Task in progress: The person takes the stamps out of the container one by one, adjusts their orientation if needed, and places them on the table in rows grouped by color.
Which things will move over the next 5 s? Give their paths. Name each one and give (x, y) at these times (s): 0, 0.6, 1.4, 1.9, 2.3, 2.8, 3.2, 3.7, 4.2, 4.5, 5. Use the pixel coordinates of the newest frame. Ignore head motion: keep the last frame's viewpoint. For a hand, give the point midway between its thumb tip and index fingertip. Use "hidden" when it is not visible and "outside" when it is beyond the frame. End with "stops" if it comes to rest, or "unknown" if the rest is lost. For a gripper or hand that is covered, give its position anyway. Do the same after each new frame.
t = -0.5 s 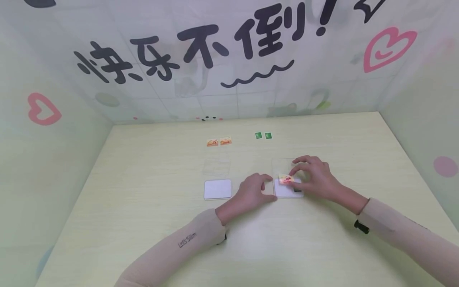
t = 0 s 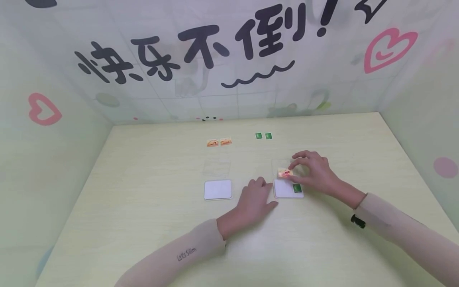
orange and red stamp: (285, 173) (281, 168) (270, 160) (261, 157) (253, 153) (246, 149) (240, 146) (235, 143) (231, 140) (236, 139) (238, 140)
left hand: (267, 195) (274, 213) (271, 208) stops
right hand: (282, 176) (278, 170) (267, 162) (258, 158) (250, 154) (243, 150) (236, 147) (231, 143) (228, 140) (232, 140) (235, 141)

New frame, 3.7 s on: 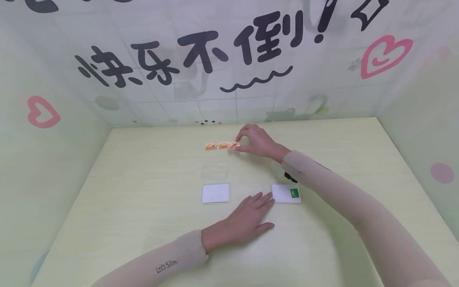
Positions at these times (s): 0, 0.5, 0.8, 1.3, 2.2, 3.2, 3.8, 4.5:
right hand: (230, 146) (227, 144) (231, 143) (233, 144) (233, 144) (237, 146) (246, 149) (260, 157)

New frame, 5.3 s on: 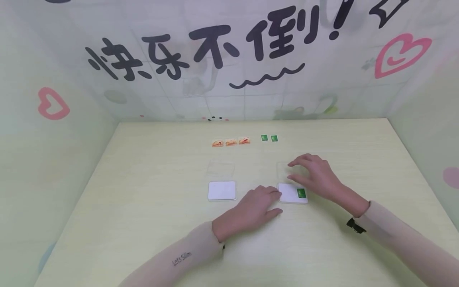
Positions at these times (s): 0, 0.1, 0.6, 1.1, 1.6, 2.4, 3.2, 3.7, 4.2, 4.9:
green stamp: (301, 193) (301, 193) (301, 193) (301, 193) (301, 192) (301, 193) (301, 188) (301, 180) (298, 174) (292, 165)
left hand: (275, 203) (275, 200) (275, 190) stops
right hand: (283, 172) (284, 175) (291, 187) (297, 192) (298, 194) (298, 195) (298, 191) (298, 183) (294, 176) (289, 166)

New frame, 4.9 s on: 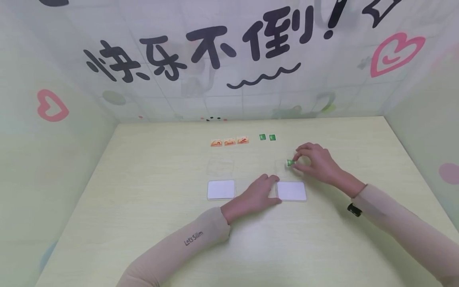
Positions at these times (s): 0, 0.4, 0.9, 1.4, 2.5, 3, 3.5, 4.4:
green stamp: (290, 163) (290, 156) (286, 145) (285, 142) (282, 137) stops
right hand: (287, 164) (286, 156) (282, 147) (281, 143) (278, 138) stops

